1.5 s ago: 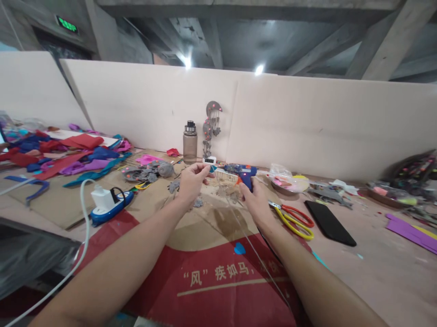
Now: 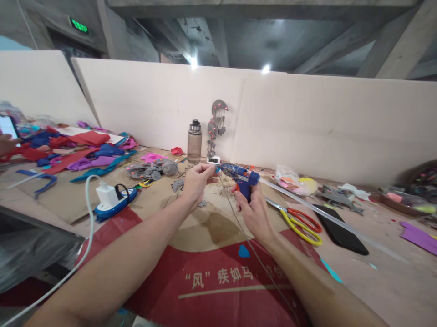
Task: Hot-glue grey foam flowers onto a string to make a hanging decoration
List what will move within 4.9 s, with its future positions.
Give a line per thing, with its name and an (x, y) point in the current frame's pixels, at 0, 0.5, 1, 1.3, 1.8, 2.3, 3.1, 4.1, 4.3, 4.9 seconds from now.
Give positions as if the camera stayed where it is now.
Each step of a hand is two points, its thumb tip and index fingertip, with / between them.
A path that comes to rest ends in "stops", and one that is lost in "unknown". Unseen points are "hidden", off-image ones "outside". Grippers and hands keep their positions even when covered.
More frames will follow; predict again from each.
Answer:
blue hot glue gun: hidden (242, 177) (243, 177) (244, 177) (245, 176) (245, 177) (247, 177) (230, 195) stops
small teal craft piece: (218, 169) (218, 169) (218, 169) (218, 168) (217, 167) (217, 168) (217, 167) (227, 175) stops
left hand: (217, 166)/(215, 169) (217, 166)/(214, 169) (217, 165)/(215, 169) (217, 166)/(215, 169) (216, 165)/(214, 168) (216, 166)/(214, 168) (216, 166)/(214, 168) (226, 174)/(224, 177) stops

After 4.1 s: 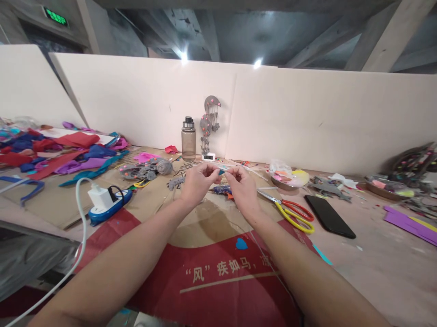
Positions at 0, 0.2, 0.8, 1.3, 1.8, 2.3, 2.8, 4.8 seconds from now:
small teal craft piece: (222, 172) (222, 172) (221, 174) (222, 175) (227, 179) (224, 181) (225, 183) (206, 159)
left hand: (221, 171)/(219, 173) (221, 172)/(219, 174) (219, 172)/(218, 175) (220, 172)/(220, 176) (228, 177)/(228, 178) (226, 177)/(224, 184) (226, 178)/(223, 184) (205, 157)/(205, 160)
right hand: (228, 173)/(228, 177) (228, 173)/(228, 179) (226, 173)/(229, 184) (227, 174)/(225, 176) (231, 176)/(230, 182) (229, 178)/(228, 183) (229, 179)/(228, 185) (232, 191)/(238, 196)

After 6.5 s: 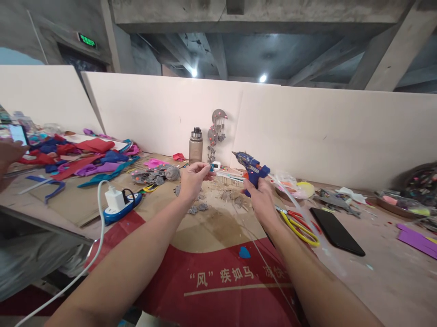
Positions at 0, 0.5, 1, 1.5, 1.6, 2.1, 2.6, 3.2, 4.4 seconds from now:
blue hot glue gun: (252, 167) (234, 175) (234, 175) (233, 176) (233, 176) (233, 176) (232, 177) (244, 176) (235, 197)
small teal craft piece: (212, 168) (209, 167) (211, 168) (211, 168) (211, 168) (211, 168) (211, 168) (213, 169) (228, 182)
left hand: (211, 166)/(210, 168) (208, 164)/(208, 167) (210, 165)/(210, 167) (211, 166)/(211, 168) (211, 165)/(210, 168) (211, 166)/(211, 168) (211, 166)/(210, 168) (213, 167)/(212, 170) (229, 180)/(227, 181)
right hand: (245, 179)/(246, 177) (233, 188)/(230, 184) unknown

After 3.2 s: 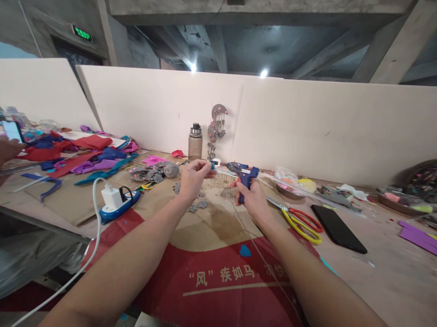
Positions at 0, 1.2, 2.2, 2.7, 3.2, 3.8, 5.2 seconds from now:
blue hot glue gun: (244, 174) (236, 195) stops
small teal craft piece: (212, 166) (228, 179) (231, 182) (234, 183) (232, 186) (230, 189) (229, 190)
left hand: (213, 164)/(211, 167) (229, 177)/(227, 179) (231, 181)/(230, 183) (237, 185)/(236, 186) (234, 181)/(233, 187) (228, 187)/(231, 187) (225, 188)/(228, 191)

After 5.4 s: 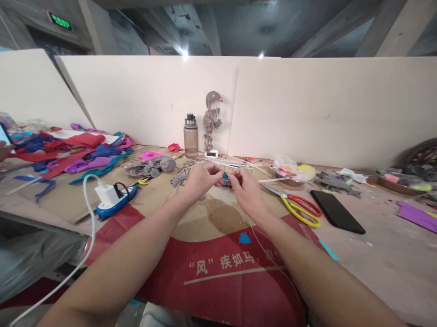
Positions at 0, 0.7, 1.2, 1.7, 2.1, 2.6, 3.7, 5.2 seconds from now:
blue hot glue gun: (227, 184) (228, 184) (233, 182) (245, 162) (237, 162) hidden (231, 164) (231, 164)
small teal craft piece: (225, 176) (209, 159) (216, 164) (207, 158) stops
left hand: (223, 175)/(224, 176) (209, 157)/(208, 160) (214, 160)/(214, 164) (208, 157)/(206, 160) stops
right hand: (231, 177)/(231, 179) (236, 176)/(233, 185) (242, 189)/(241, 187) (238, 173)/(240, 170) (231, 172)/(233, 172) unknown

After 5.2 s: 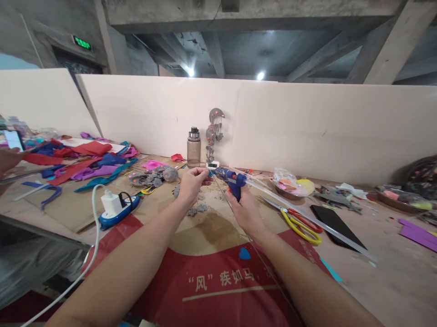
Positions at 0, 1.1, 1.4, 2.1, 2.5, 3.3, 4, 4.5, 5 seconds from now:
blue hot glue gun: (232, 179) (232, 180) (232, 180) (233, 180) (231, 180) (233, 180) (237, 178) (229, 195) (229, 195)
small teal craft piece: (210, 174) (210, 173) (209, 172) (209, 172) (210, 173) (210, 172) (209, 171) (221, 178) (225, 182)
left hand: (211, 170)/(208, 173) (211, 170)/(209, 174) (210, 170)/(207, 172) (209, 170)/(206, 173) (210, 171)/(208, 173) (209, 170)/(207, 173) (209, 169)/(206, 173) (218, 178)/(219, 179) (223, 181)/(223, 184)
right hand: (229, 191)/(228, 185) (228, 191)/(227, 187) (229, 191)/(228, 186) (229, 191)/(228, 186) (228, 191)/(228, 184) (229, 192)/(228, 186) (232, 189)/(232, 184) (235, 189)/(238, 190) (231, 183)/(230, 186)

